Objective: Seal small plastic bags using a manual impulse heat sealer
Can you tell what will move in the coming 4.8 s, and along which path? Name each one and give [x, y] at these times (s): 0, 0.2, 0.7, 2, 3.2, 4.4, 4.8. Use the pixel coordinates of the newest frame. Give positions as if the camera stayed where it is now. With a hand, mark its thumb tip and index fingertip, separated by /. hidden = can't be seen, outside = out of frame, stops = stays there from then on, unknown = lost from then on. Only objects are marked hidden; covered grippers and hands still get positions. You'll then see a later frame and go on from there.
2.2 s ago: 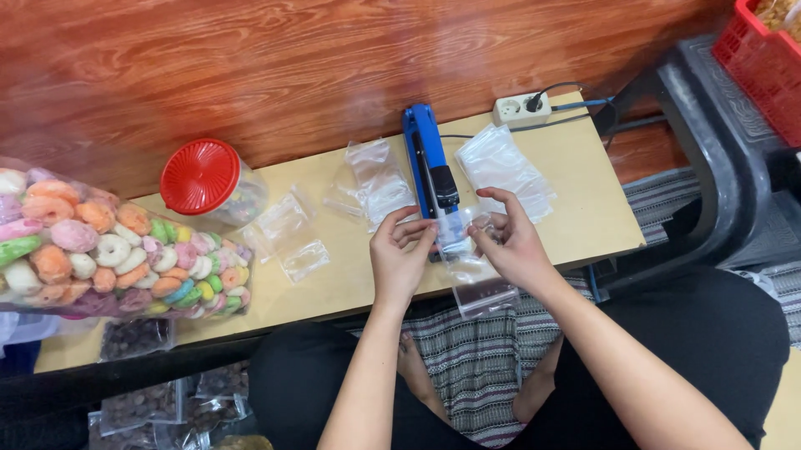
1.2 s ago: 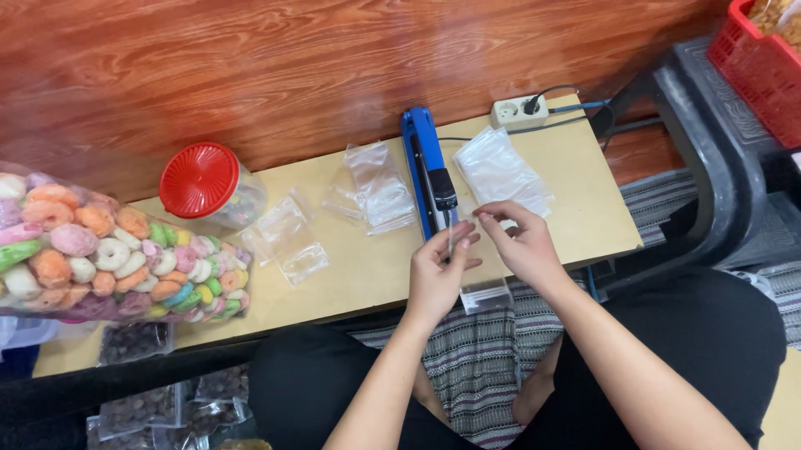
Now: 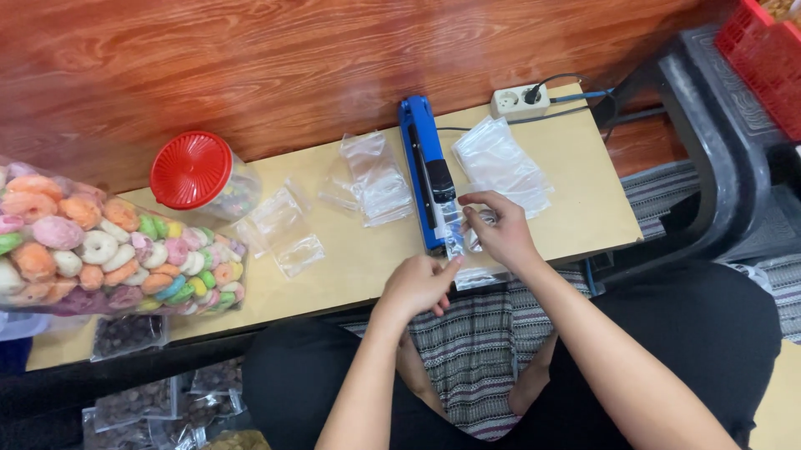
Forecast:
left hand: [461, 257]/[452, 290] [402, 216]/[411, 225] [438, 194]/[439, 169] [442, 230]/[444, 214] [444, 236]/[441, 224] [453, 227]/[447, 221] [445, 217]/[444, 212]
right hand: [462, 212]/[455, 200] [466, 213]/[459, 201] [466, 213]/[461, 202] [466, 213]/[459, 201] [467, 215]/[460, 201] [480, 215]/[470, 199] [478, 217]/[467, 204]

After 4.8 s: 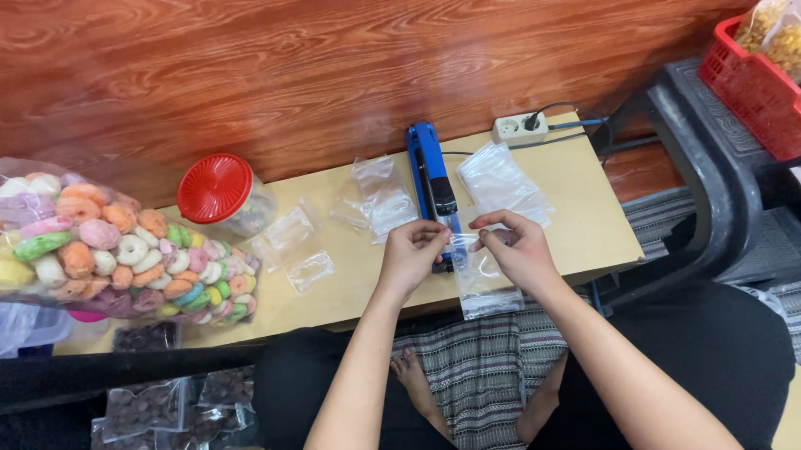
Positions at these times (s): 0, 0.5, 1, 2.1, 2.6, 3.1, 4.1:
small clear plastic bag: [483, 269] [483, 270] [480, 268] [504, 200] hidden hidden hidden
stack of clear plastic bags: [503, 184] [503, 184] [503, 184] [503, 184] [494, 189] [491, 208] [527, 224]
left hand: [449, 233]/[448, 229] [445, 229]/[442, 223] [441, 229]/[440, 222] [389, 229]/[370, 211] [387, 220]/[367, 207] [397, 206]/[382, 199] [501, 259]/[500, 268]
right hand: [480, 232]/[470, 220] [479, 237]/[471, 226] [478, 242]/[472, 214] [532, 201]/[534, 177] [490, 216]/[532, 178] [496, 218]/[510, 207] [531, 228]/[536, 209]

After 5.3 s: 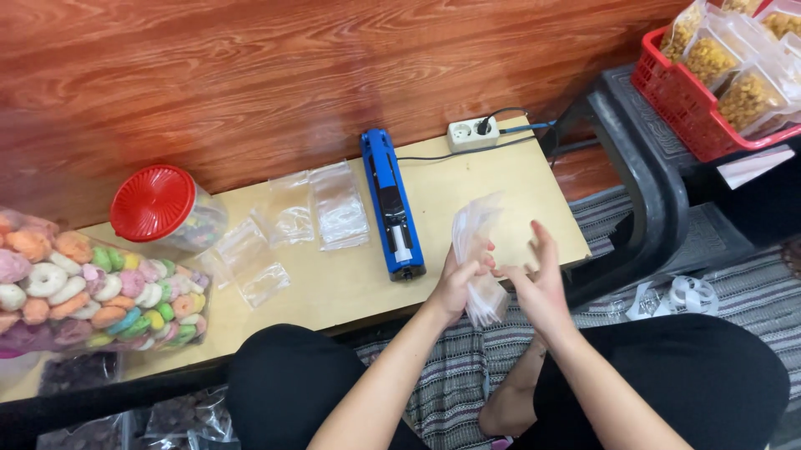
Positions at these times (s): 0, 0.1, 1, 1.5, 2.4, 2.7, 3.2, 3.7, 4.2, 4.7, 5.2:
stack of clear plastic bags: [478, 259] [482, 263] [488, 279] [474, 260] [451, 234] [455, 217] [442, 204] stops
small clear plastic bag: hidden hidden hidden hidden hidden hidden [341, 204] [341, 204] [332, 210] [384, 276] [433, 288]
left hand: [484, 268]/[482, 238] [486, 276]/[498, 256] [484, 306]/[517, 289] [462, 278]/[500, 268] [467, 251]/[475, 266] [493, 277]/[490, 312] [321, 224]/[307, 230] [335, 232]/[320, 237] [307, 229]/[314, 234] [361, 312]/[360, 315] [422, 299]/[425, 306]
right hand: [496, 270]/[536, 220] [513, 258]/[551, 192] [491, 243]/[495, 233] [483, 221]/[482, 231] [472, 231]/[482, 210] [476, 211]/[471, 203] [465, 203]/[469, 202] [467, 201]/[472, 197] [469, 207]/[470, 199] [429, 287]/[414, 272] [435, 252]/[430, 251]

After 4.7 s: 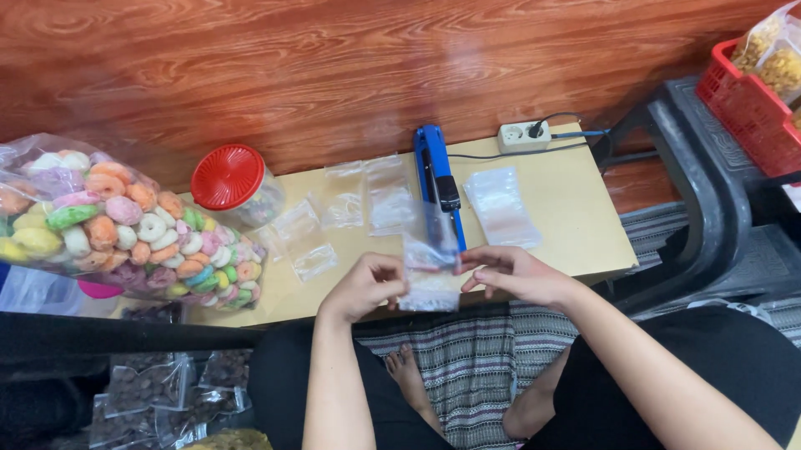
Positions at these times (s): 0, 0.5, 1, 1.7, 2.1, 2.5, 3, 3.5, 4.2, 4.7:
small clear plastic bag: [429, 260] [474, 278] [490, 253] [477, 246] stops
left hand: [405, 292]/[405, 294] [463, 287]/[465, 294] [489, 288]/[494, 320] [414, 210]/[414, 199] [444, 197]/[440, 172] [445, 195]/[446, 171] [449, 208]/[448, 183] [451, 226]/[451, 198] [451, 246]/[450, 219] [451, 246]/[450, 221]
right hand: [473, 273]/[457, 261] [479, 243]/[474, 242] [499, 212]/[495, 215] [475, 206]/[471, 211] [474, 212]/[468, 216] stops

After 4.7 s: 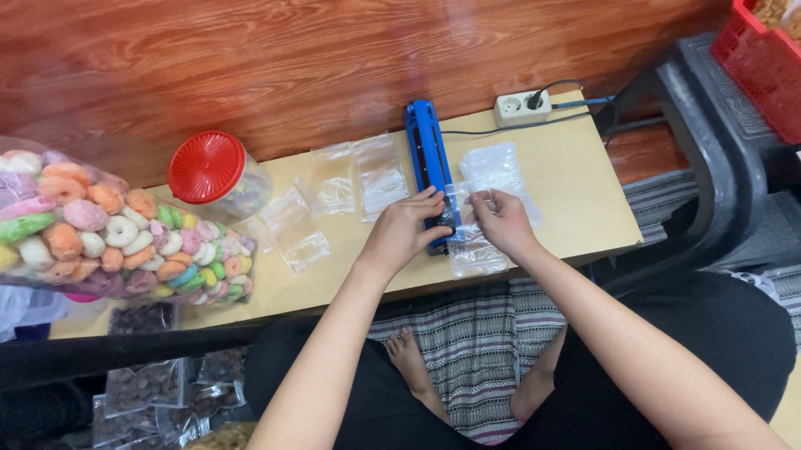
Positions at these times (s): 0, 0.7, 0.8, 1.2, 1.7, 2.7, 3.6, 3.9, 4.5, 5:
small clear plastic bag: [474, 231] [476, 231] [477, 231] [484, 223] [499, 226] [494, 245] [505, 253] [494, 240] [481, 237] [481, 238]
left hand: [450, 233]/[448, 206] [450, 234]/[448, 206] [452, 233]/[449, 204] [406, 193]/[396, 168] [499, 240]/[495, 227] [463, 226]/[465, 225] [451, 223]/[487, 234] [472, 234]/[485, 239] [421, 210]/[417, 190] [445, 188]/[448, 170]
right hand: [472, 195]/[467, 201] [473, 196]/[468, 200] [473, 197]/[468, 201] [485, 189]/[481, 196] [511, 202]/[506, 212] [505, 211]/[499, 220] [500, 210]/[495, 212] [481, 204]/[481, 206] [480, 193]/[477, 210] [477, 194]/[475, 211]

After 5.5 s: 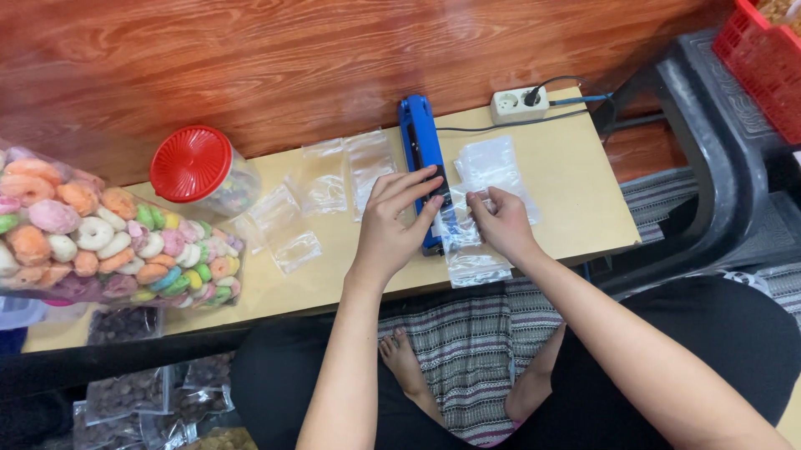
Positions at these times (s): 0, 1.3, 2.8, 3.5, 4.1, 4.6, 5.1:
small clear plastic bag: [474, 238] [475, 237] [474, 235] [473, 236] [479, 254] [478, 259] [479, 264]
left hand: [442, 196]/[444, 178] [441, 229]/[444, 214] [440, 234]/[440, 220] [409, 203]/[395, 177] [451, 233]/[442, 231] [442, 235]/[445, 237] [434, 226]/[427, 214]
right hand: [470, 195]/[469, 206] [471, 195]/[468, 206] [471, 196]/[468, 206] [473, 197]/[471, 208] [485, 206]/[478, 217] [485, 211]/[477, 222] [482, 216]/[474, 227]

